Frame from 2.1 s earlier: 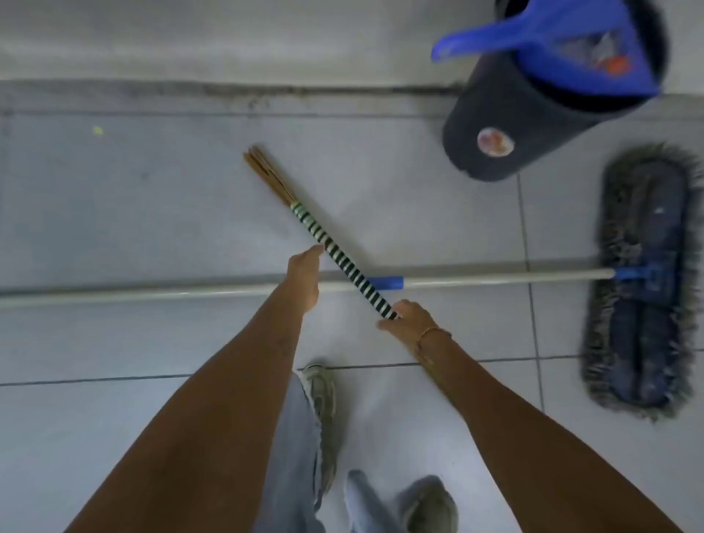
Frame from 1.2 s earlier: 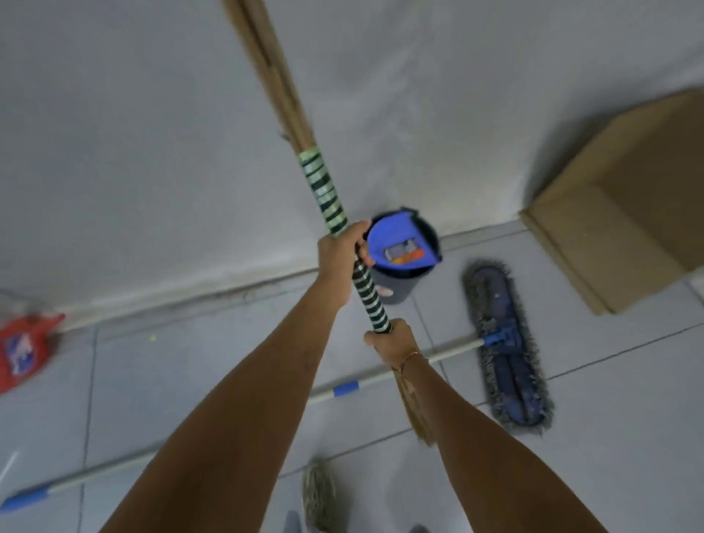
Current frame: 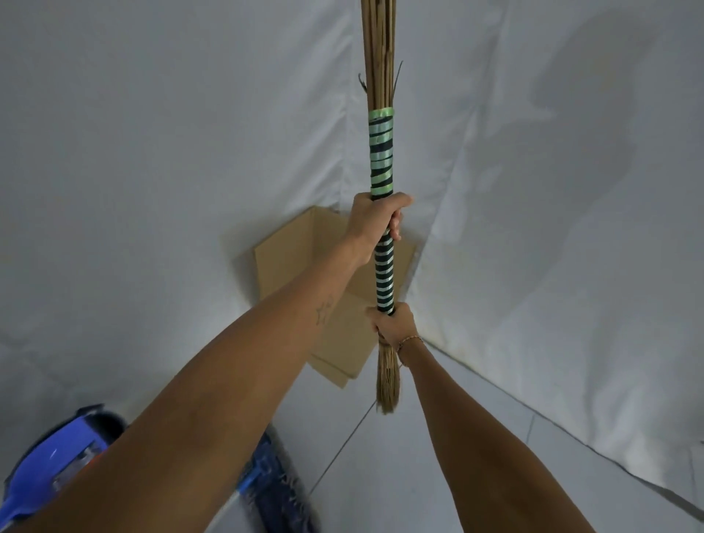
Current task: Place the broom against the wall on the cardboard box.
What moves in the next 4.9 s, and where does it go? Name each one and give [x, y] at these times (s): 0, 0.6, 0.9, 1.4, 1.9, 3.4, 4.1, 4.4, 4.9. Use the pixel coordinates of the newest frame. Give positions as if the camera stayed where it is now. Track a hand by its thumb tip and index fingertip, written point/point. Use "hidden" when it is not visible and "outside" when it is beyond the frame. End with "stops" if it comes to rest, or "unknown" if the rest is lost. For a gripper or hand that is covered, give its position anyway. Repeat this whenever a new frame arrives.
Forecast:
stick broom with green and black striped wrap: [384, 269] [399, 202] [370, 183] [334, 172] [326, 189] [318, 227] [316, 219] stops
left hand: [410, 205]/[395, 218] [423, 145]/[416, 153] [387, 123]/[383, 128] [341, 120]/[336, 123] [333, 144]/[331, 148] [322, 195]/[319, 199] [318, 195]/[310, 194] [303, 185]/[295, 182] [292, 204]/[283, 201]
right hand: [367, 311]/[376, 323] [391, 227]/[400, 232] [367, 208]/[375, 210] [326, 189]/[335, 193] [320, 201]/[330, 200] [316, 226]/[318, 227] [319, 222]/[320, 221] [323, 207]/[324, 203] [309, 211]/[303, 207]

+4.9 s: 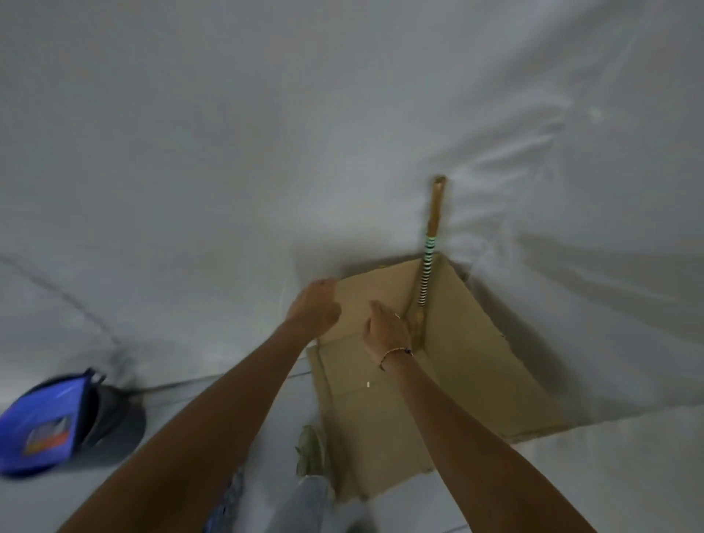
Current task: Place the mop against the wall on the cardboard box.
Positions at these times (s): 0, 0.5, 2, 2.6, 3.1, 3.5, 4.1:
blue flat mop with long white handle: [228, 503] [228, 503] [228, 503] outside outside outside hidden
left hand: [335, 305]/[333, 284] outside outside outside outside unknown
right hand: [370, 318]/[371, 299] [137, 513]/[147, 477] outside outside outside outside outside

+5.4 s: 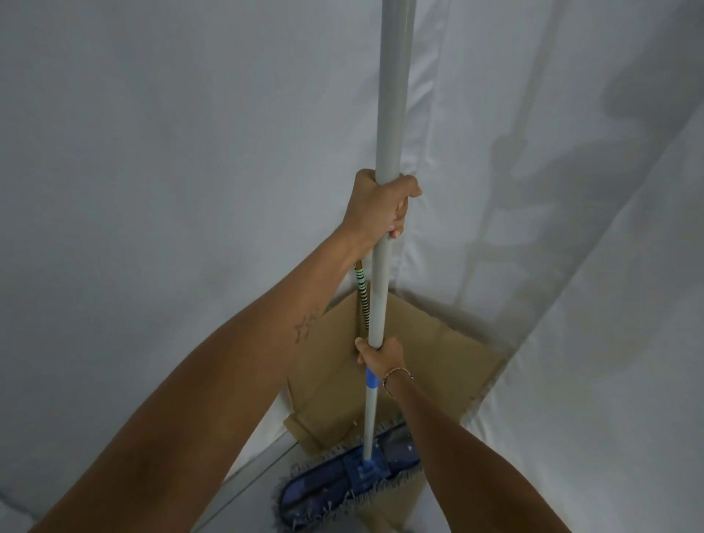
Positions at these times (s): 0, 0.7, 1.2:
blue flat mop with long white handle: [373, 371] [362, 297] [338, 292]
left hand: [417, 193]/[396, 207] [363, 166]/[363, 170] [334, 190]/[328, 193]
right hand: [358, 339]/[362, 350] [342, 289]/[346, 298] [325, 288]/[328, 294]

